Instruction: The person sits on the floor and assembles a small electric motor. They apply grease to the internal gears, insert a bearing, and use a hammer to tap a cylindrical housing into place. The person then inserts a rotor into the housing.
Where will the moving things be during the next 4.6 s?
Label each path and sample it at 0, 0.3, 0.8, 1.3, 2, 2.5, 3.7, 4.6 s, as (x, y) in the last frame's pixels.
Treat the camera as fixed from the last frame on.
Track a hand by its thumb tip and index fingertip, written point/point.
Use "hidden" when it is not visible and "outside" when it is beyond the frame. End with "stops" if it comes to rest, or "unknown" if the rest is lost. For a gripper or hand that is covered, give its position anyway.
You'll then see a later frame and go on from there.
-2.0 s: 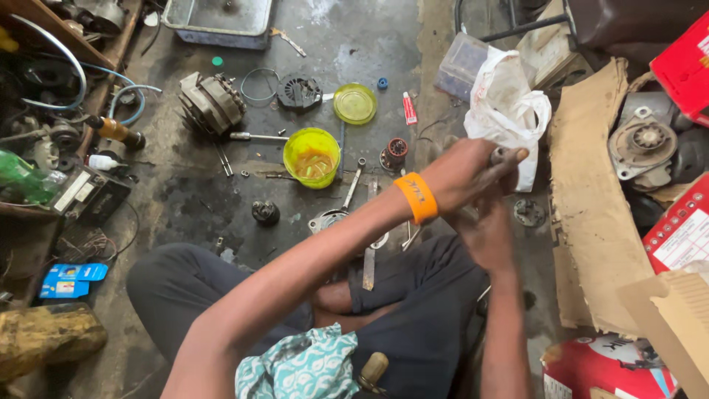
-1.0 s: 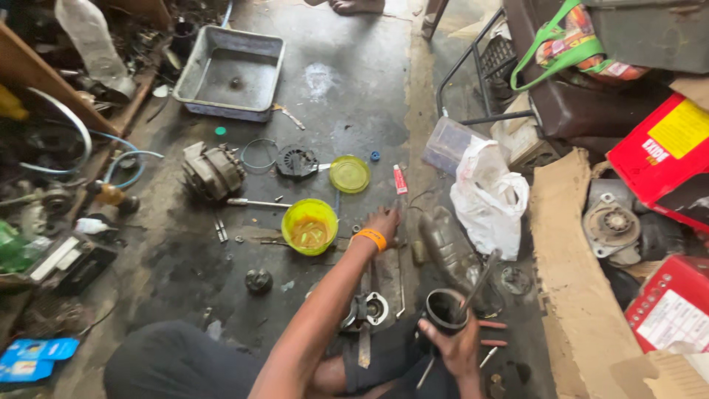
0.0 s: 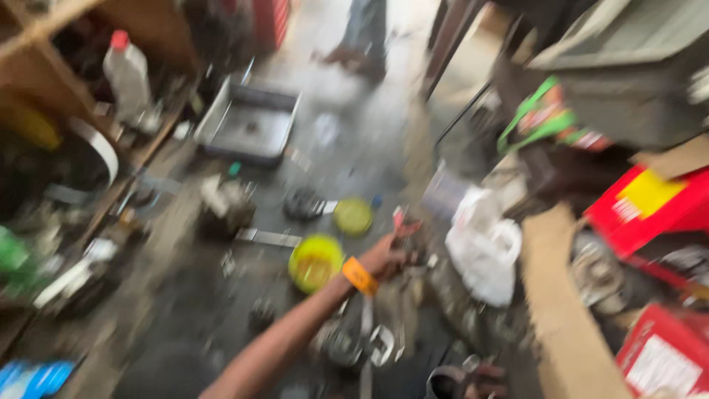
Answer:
black cylindrical motor housing: (445, 385) outside outside outside (270, 369) hidden (270, 324) (280, 322)
copper-wound rotor with shaft and end plate: (408, 246) (320, 304) (259, 377) (252, 388) (264, 314) (271, 272) (277, 303) (282, 296)
long thin metal rod tool: (416, 368) (396, 380) outside outside hidden hidden hidden hidden
left hand: (415, 247)/(424, 221) (328, 311)/(345, 289) outside/(268, 355) outside/(246, 373) (297, 317)/(293, 302) (316, 336)/(308, 315) (287, 271)/(276, 278) (288, 268)/(290, 247)
right hand: (422, 396)/(446, 354) outside/(420, 392) outside outside (245, 385)/(255, 357) (277, 328)/(288, 305) (248, 321)/(291, 287) (263, 329)/(299, 287)

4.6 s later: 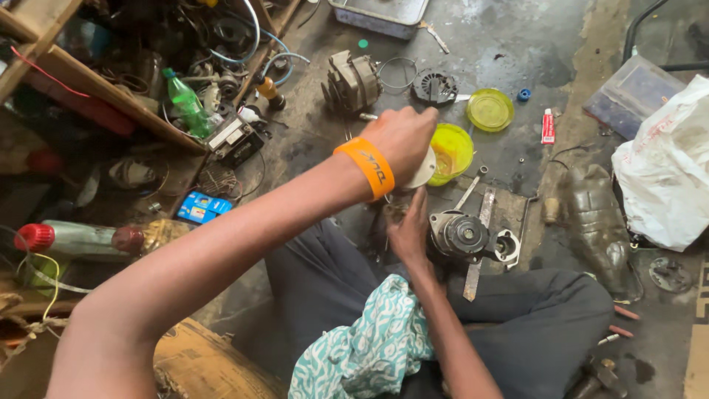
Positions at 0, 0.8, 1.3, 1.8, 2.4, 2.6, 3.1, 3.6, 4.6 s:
copper-wound rotor with shaft and end plate: (417, 170) (411, 184) (423, 191) (427, 197) (430, 184) (427, 180) hidden hidden hidden
left hand: (424, 144)/(429, 122) (382, 207)/(432, 149) (403, 188)/(438, 149) (405, 184)/(436, 152) (411, 218)/(433, 156) (418, 206)/(429, 152) (432, 186)/(425, 171) (407, 185)/(416, 173) (426, 193)/(432, 187)
right hand: (382, 205)/(422, 173) (399, 211)/(436, 170) (437, 205)/(430, 180) (442, 195)/(436, 178) (382, 254)/(424, 228) (384, 220)/(421, 207) (389, 218)/(414, 194) (367, 212)/(404, 170) (380, 235)/(392, 205)

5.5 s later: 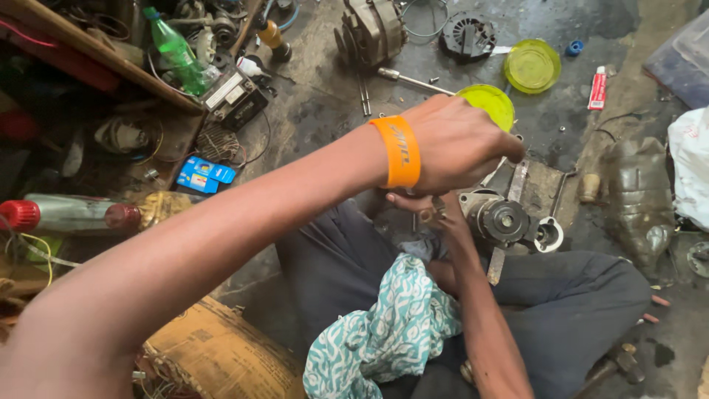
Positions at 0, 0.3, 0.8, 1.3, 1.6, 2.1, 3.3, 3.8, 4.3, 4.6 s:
left hand: (491, 162)/(517, 155) (508, 174)/(507, 168) (482, 167)/(497, 161) (483, 162)/(486, 161) (496, 177)/(495, 171) (540, 169)/(535, 152) (442, 175)/(458, 156) (433, 163)/(441, 154) (473, 174)/(463, 169) (479, 174)/(468, 170)
right hand: (390, 198)/(400, 174) (408, 196)/(416, 172) (422, 185)/(425, 170) (419, 184)/(417, 177) (409, 198)/(413, 181) (442, 192)/(454, 166) (380, 199)/(385, 167) (373, 193)/(379, 167) (386, 212)/(395, 182) (397, 201)/(401, 181)

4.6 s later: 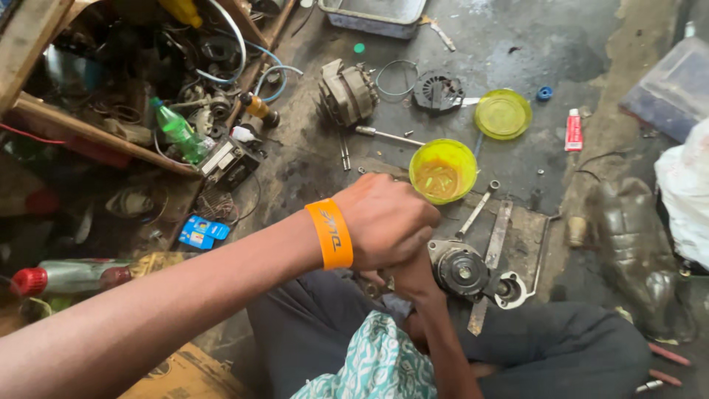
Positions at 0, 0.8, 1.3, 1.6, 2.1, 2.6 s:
black cylindrical motor housing: hidden (388, 251) (381, 252) (376, 260) (377, 257) (384, 259)
copper-wound rotor with shaft and end plate: hidden hidden hidden (280, 291) (285, 288) (295, 286)
left hand: (420, 236)/(414, 231) (396, 227)/(398, 215) (316, 262)/(331, 250) (270, 286)/(285, 260) (271, 278)/(284, 253) (255, 242)/(275, 234)
right hand: (375, 254)/(379, 234) (377, 263)/(398, 227) (383, 261)/(393, 228) (389, 267)/(385, 232) (394, 266)/(385, 229) (506, 348)/(521, 327)

